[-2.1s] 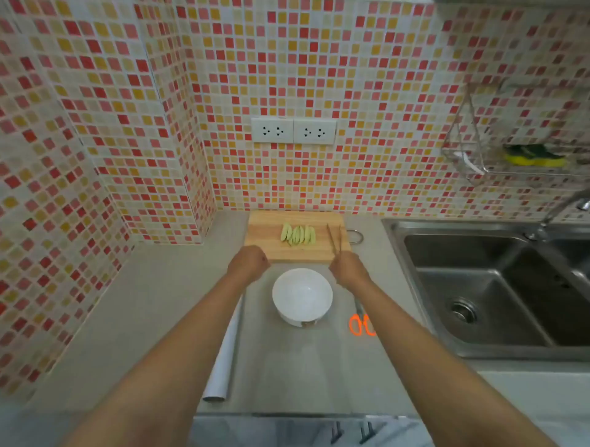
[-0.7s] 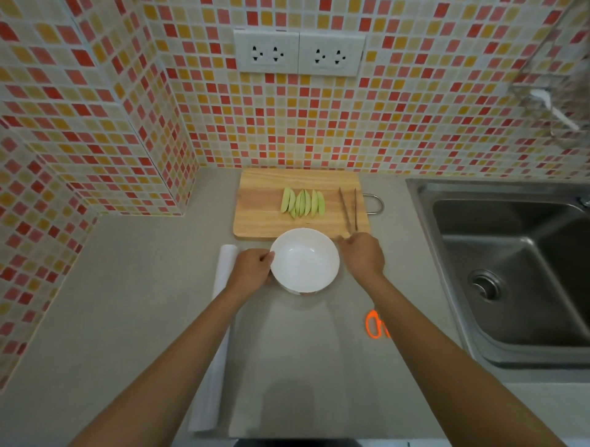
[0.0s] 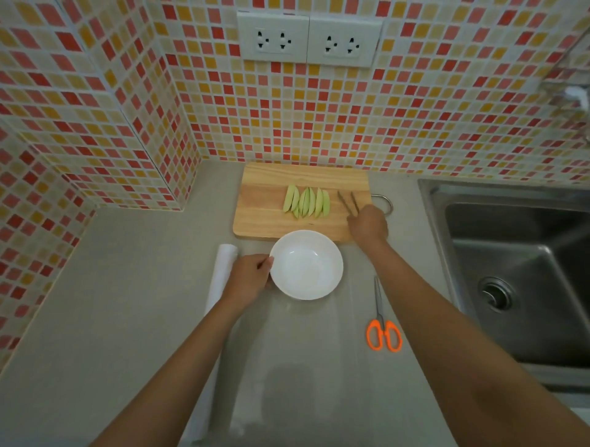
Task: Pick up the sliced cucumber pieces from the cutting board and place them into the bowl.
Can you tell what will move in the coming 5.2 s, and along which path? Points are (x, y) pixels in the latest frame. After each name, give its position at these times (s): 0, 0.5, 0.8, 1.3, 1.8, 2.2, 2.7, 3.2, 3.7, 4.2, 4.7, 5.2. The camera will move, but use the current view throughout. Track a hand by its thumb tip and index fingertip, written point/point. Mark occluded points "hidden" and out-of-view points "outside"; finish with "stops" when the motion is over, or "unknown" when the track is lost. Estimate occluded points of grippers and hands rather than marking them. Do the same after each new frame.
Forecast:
metal tongs: (351, 206) (332, 212) (335, 212) (330, 278) (323, 214) (329, 224) (331, 251) (318, 207) (327, 270) (310, 212) (309, 205) (321, 273)
cucumber slice: (325, 202) (325, 202) (328, 199) (316, 268) (315, 273) stops
cucumber slice: (319, 202) (319, 202) (319, 202) (319, 202) (319, 202) (320, 204) (303, 271) stops
cucumber slice: (312, 202) (312, 202) (312, 202) (312, 202) (312, 202) (312, 202) (312, 202) (312, 199) (312, 252) (308, 273) stops
cucumber slice: (305, 202) (305, 202) (305, 202) (305, 202) (305, 202) (305, 202) (305, 202) (305, 202) (305, 202) (305, 202) (306, 200) (311, 253)
left hand: (269, 256)/(272, 273) (269, 257)/(274, 273) (268, 257)/(272, 273) (265, 257)/(274, 268) (265, 257)/(275, 267) (266, 257)/(273, 269) (266, 256)/(276, 265) stops
right hand: (354, 219)/(356, 222) (341, 224)/(340, 228) (343, 224)/(348, 232) (337, 288)/(348, 304) (329, 221)/(332, 228) (338, 236)/(343, 252) (338, 265)/(350, 281) (326, 221)/(321, 223) (333, 281)/(343, 299) (317, 220)/(318, 228) (316, 221)/(313, 228) (327, 283)/(333, 296)

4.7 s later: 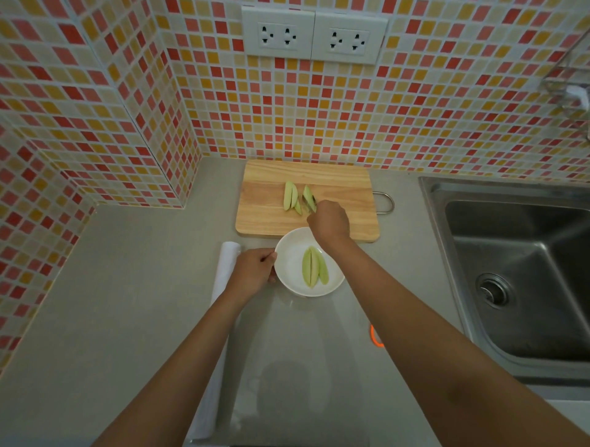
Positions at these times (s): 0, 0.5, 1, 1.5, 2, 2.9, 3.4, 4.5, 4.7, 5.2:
metal tongs: (313, 203) (327, 270) (301, 207) (302, 204) (329, 257) (292, 200) (327, 267) (352, 201) (354, 200) (355, 207)
cucumber slice: (309, 197) (315, 249) (315, 269) stops
cucumber slice: (294, 195) (294, 195) (294, 195) (296, 194) (314, 230) (294, 278) stops
cucumber slice: (288, 195) (288, 195) (288, 195) (288, 195) (288, 195) (287, 189) (310, 234) (300, 269) stops
right hand: (320, 219)/(318, 225) (332, 280)/(339, 294) (306, 215)/(313, 223) (316, 219)/(307, 222) (336, 268)/(346, 285) (304, 213)/(297, 217) (333, 277)/(338, 290) (349, 214)/(359, 217) (349, 211)/(363, 214) (353, 266)/(347, 284)

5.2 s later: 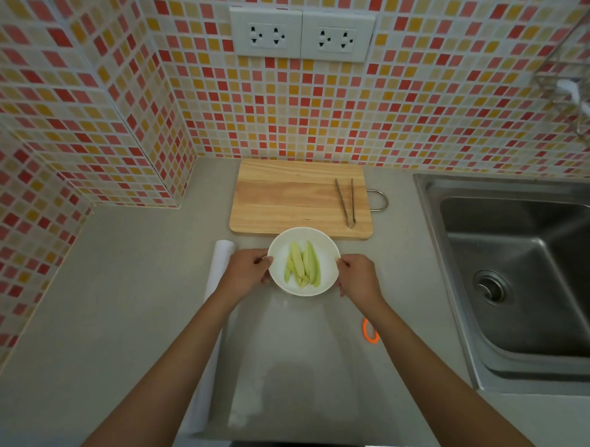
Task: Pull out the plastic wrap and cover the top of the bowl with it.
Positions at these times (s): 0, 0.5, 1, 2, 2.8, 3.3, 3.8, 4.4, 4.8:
white bowl: (304, 262) (302, 291) (302, 300) (300, 303) stops
roll of plastic wrap: (210, 329) (210, 329) (210, 329) (210, 329) (241, 309) (275, 322) (265, 324) (264, 318) (265, 310)
left hand: (267, 257)/(277, 263) (263, 280)/(276, 285) (263, 286)/(275, 290) (261, 285)/(268, 287) (259, 270)/(240, 268) (278, 268)/(283, 272) (266, 269)/(271, 273) (260, 265)/(271, 271) (268, 258)/(267, 259)
right hand: (345, 263)/(339, 280) (345, 289)/(338, 307) (346, 300)/(338, 319) (344, 299)/(339, 320) (319, 227)/(317, 242) (310, 213)/(304, 234) (304, 217)/(298, 239) (303, 239)/(292, 247) (301, 240)/(297, 254)

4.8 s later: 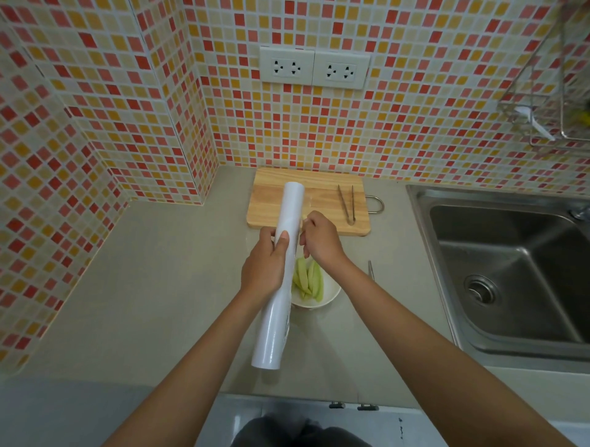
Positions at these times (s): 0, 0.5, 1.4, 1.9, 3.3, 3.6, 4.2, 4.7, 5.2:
roll of plastic wrap: (281, 271) (280, 264) (282, 260) (284, 255) (274, 248) (279, 251) (274, 247) (280, 255) (284, 273)
left hand: (284, 231)/(282, 236) (280, 227)/(279, 231) (279, 221)/(282, 228) (283, 219)/(281, 226) (263, 209)/(266, 224) (271, 213)/(274, 231) (261, 209)/(267, 228) (270, 216)/(273, 237) (285, 234)/(290, 248)
right hand: (311, 222)/(307, 231) (311, 223)/(304, 232) (307, 237)/(304, 250) (302, 238)/(299, 255) (308, 258)/(307, 276) (297, 254)/(298, 270) (295, 268)/(300, 296) (309, 250)/(301, 275) (320, 248)/(311, 259)

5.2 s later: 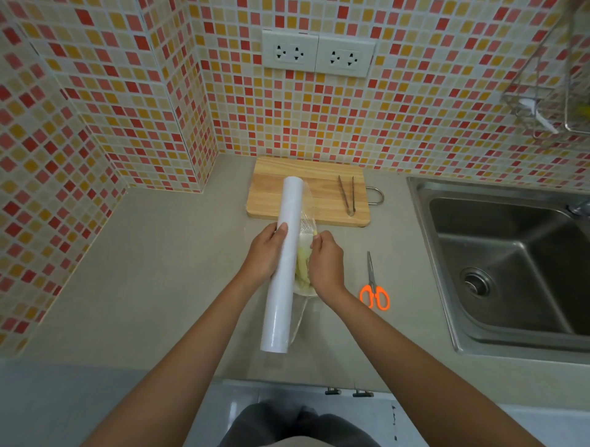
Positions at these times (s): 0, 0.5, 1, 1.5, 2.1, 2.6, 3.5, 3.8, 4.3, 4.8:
roll of plastic wrap: (285, 261) (282, 265) (278, 264) (271, 262) (267, 257) (266, 245) (263, 265) (263, 266) (256, 267) (255, 268)
left hand: (285, 223)/(290, 237) (290, 229)/(290, 240) (299, 230)/(290, 238) (277, 226)/(279, 230) (293, 238)/(275, 226) (274, 214)/(270, 211) (269, 236)/(266, 235) (272, 236)/(268, 238) (262, 233)/(263, 244) (265, 237)/(263, 238)
right hand: (320, 237)/(311, 248) (331, 239)/(323, 250) (341, 241)/(336, 254) (348, 237)/(345, 251) (357, 238)/(351, 249) (367, 231)/(359, 240) (359, 248)/(353, 258) (358, 251)/(353, 262) stops

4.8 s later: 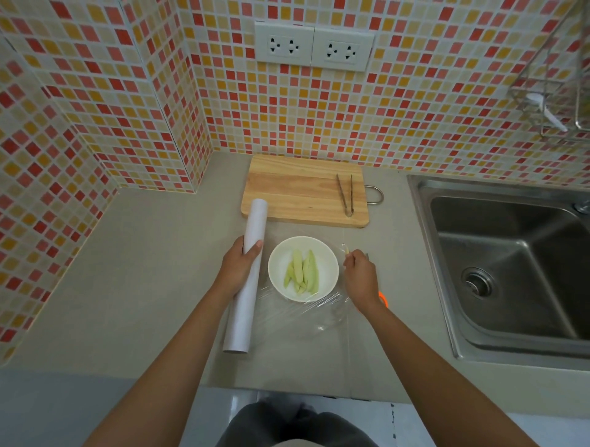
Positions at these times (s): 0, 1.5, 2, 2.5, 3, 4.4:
left hand: (259, 241)/(257, 241) (261, 242)/(256, 239) (263, 239)/(261, 239) (263, 240)/(260, 244) (246, 238)/(253, 244) (247, 239)/(252, 233)
right hand: (352, 256)/(349, 266) (369, 246)/(362, 254) (330, 252)/(323, 241) (327, 253)/(321, 242) (327, 253)/(320, 243) (339, 252)/(321, 253)

